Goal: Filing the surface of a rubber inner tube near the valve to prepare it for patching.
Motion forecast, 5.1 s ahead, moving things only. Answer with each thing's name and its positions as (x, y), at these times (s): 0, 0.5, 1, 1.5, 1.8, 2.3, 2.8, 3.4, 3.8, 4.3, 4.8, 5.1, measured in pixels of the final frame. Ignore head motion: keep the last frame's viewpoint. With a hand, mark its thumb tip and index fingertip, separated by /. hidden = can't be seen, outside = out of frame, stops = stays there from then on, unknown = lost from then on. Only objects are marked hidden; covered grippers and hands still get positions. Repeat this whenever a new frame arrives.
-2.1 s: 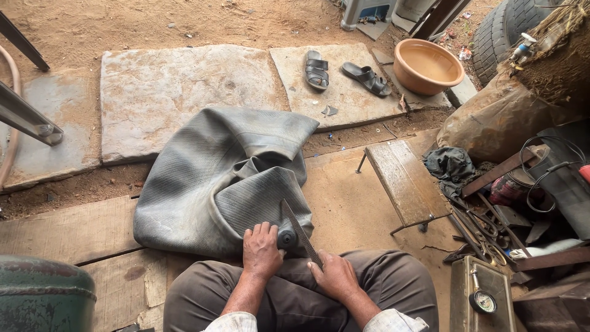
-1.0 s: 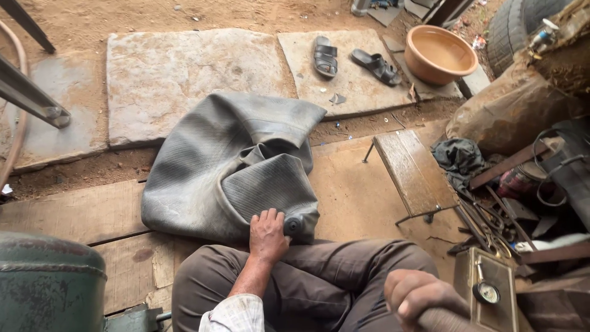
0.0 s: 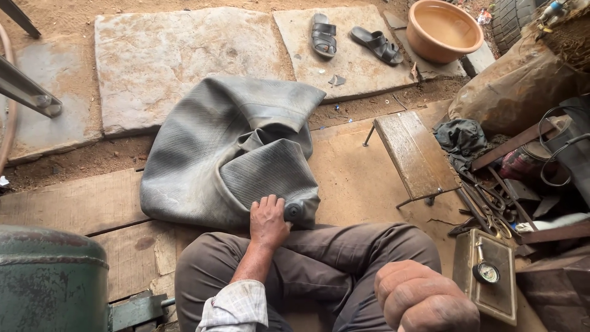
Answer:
flat metal file: (453, 311) (450, 312) (327, 208) (318, 206) (305, 214) (328, 231) (294, 189) (286, 185) (307, 221) (321, 227) (306, 195) (309, 211)
left hand: (289, 222)/(282, 207) (290, 224)/(282, 208) (291, 219)/(285, 209) (292, 222)/(286, 208) (295, 223)/(283, 209) (288, 213)/(281, 210) (279, 212)/(279, 210) (278, 211)/(277, 209) (277, 209)/(278, 211) (292, 211)/(284, 205) stops
right hand: (414, 329)/(415, 331) (422, 310)/(399, 309) (329, 231)/(324, 244) (326, 234)/(321, 249) (321, 238)/(318, 252) (347, 259)/(349, 272) (312, 214)/(320, 223) (304, 213)/(311, 221) (321, 244)/(327, 255) (338, 248)/(346, 259) (323, 221)/(326, 221) (326, 236)/(334, 243)

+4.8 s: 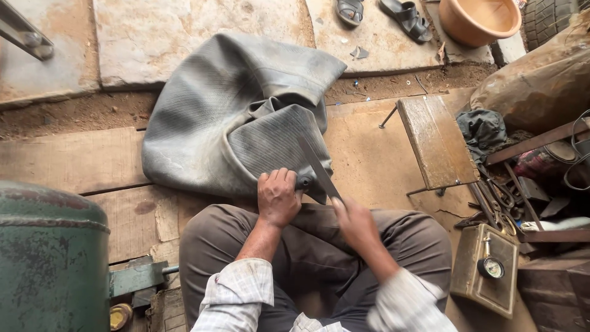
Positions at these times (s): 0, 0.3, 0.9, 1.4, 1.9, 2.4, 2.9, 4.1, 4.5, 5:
flat metal file: (319, 172) (320, 189) (324, 197) (328, 193) (316, 175) (326, 185) (343, 181) (346, 178) (382, 176) (352, 189)
gray rubber inner tube: (241, 118) (239, 117) (239, 117) (237, 118) (241, 125) (246, 124) (247, 117) (249, 104) (245, 109) (245, 107)
left hand: (304, 189)/(295, 186) (303, 186)/(294, 184) (304, 186)/(296, 188) (306, 189)/(295, 188) (306, 199)/(296, 192) (306, 209)/(300, 176) (301, 200)/(294, 206) (273, 165)/(275, 160) (278, 165)/(284, 168) (272, 166)/(281, 179)
right hand: (335, 201)/(337, 201) (336, 216)/(342, 224) (337, 224)/(340, 237) (340, 219)/(344, 230) (329, 201)/(332, 210) (331, 210)/(330, 223) (340, 200)/(338, 210) (350, 194)/(341, 208) (372, 197)/(361, 200) (348, 226)/(337, 232)

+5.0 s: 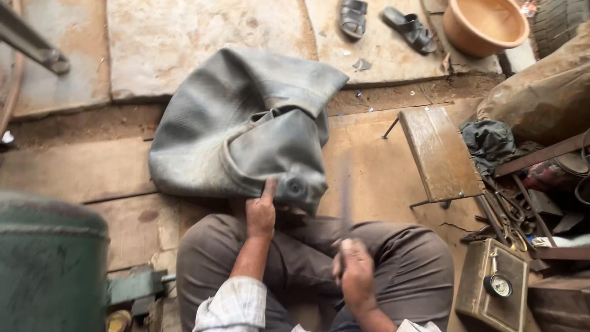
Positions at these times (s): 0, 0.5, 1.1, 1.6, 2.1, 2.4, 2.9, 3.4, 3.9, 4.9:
flat metal file: (347, 207) (331, 213) (328, 208) (323, 205) (315, 207) (318, 206) (324, 220) (306, 184) (318, 213) (316, 191)
gray rubber inner tube: (243, 127) (241, 132) (242, 131) (248, 133) (243, 132) (239, 133) (237, 134) stops
left hand: (269, 184)/(278, 196) (270, 185)/(278, 202) (305, 225)/(288, 226) (302, 221)/(295, 179) (311, 217)/(294, 188) (308, 211)/(294, 202) (313, 210)/(294, 207) (309, 207)/(296, 207) stops
right hand: (343, 244)/(332, 250) (327, 250)/(324, 260) (329, 232)/(318, 247) (326, 232)/(314, 246) (325, 233)/(310, 243) (328, 234)/(316, 233) (333, 255)/(336, 229) (315, 219)/(317, 193) (327, 246)/(328, 219) (329, 226)/(328, 201)

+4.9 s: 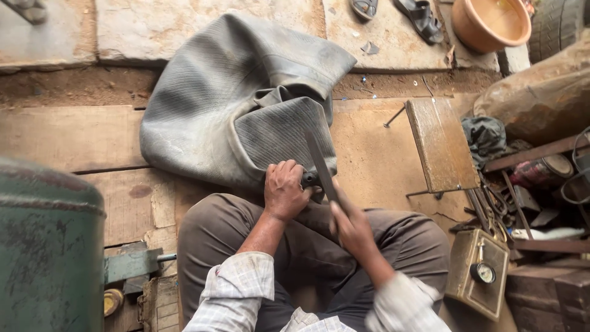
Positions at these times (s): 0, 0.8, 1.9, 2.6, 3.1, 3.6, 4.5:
flat metal file: (322, 170) (332, 188) (304, 154) (299, 148) (341, 201) (316, 177) (347, 209)
left hand: (314, 187)/(302, 180) (318, 195)/(301, 174) (301, 182)/(297, 181) (302, 181)/(299, 180) (310, 181)/(301, 179) (305, 184)/(300, 182) (310, 180)/(302, 177)
right hand: (333, 206)/(334, 180) (342, 218)/(342, 194) (320, 188)/(318, 166) (317, 180)/(314, 158) (358, 233)/(354, 209) (332, 209)/(330, 186) (365, 244)/(361, 220)

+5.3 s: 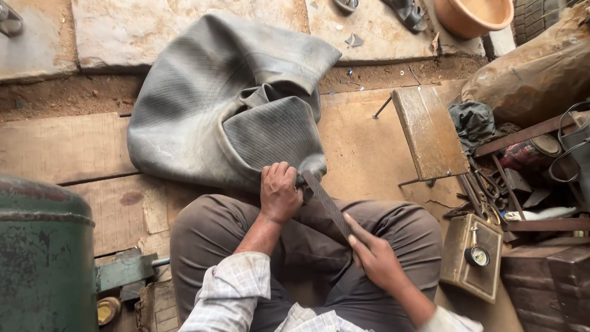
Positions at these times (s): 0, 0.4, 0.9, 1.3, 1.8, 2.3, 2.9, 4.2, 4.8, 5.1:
flat metal file: (330, 207) (296, 136) (332, 210) (310, 150) (296, 154) (322, 190) (326, 199) (326, 197) (329, 196) (297, 158)
left hand: (298, 183)/(294, 180) (301, 182)/(295, 180) (302, 184)/(296, 182) (300, 183)/(294, 181) (302, 181)/(295, 179) (308, 185)/(298, 180) (311, 186)/(300, 181) (311, 186)/(296, 181) (309, 187)/(297, 181) (306, 187)/(298, 182)
right hand: (349, 238)/(343, 213) (313, 171)/(311, 147) (348, 239)/(344, 216) (323, 187)/(322, 163) (314, 185)/(312, 164) (340, 221)/(338, 197) (344, 227)/(341, 201) (345, 227)/(341, 201) (349, 225)/(344, 200) (318, 190)/(313, 166)

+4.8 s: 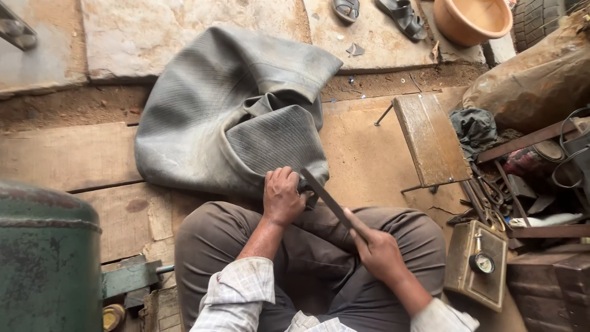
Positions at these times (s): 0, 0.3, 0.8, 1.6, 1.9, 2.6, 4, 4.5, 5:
flat metal file: (329, 201) (297, 164) (314, 190) (310, 183) (306, 167) (307, 176) (322, 198) (300, 165) (295, 168)
left hand: (310, 192)/(297, 187) (307, 192)/(298, 187) (306, 191)/(297, 186) (306, 193)/(296, 185) (306, 191)/(295, 186) (304, 191)/(294, 189) stops
right hand: (349, 230)/(344, 205) (318, 196)/(313, 172) (334, 219)/(330, 194) (327, 214)/(324, 190) (326, 199)/(323, 176) (329, 206)/(324, 182) (343, 223)/(339, 200) (318, 196)/(316, 174) (315, 197)/(312, 176)

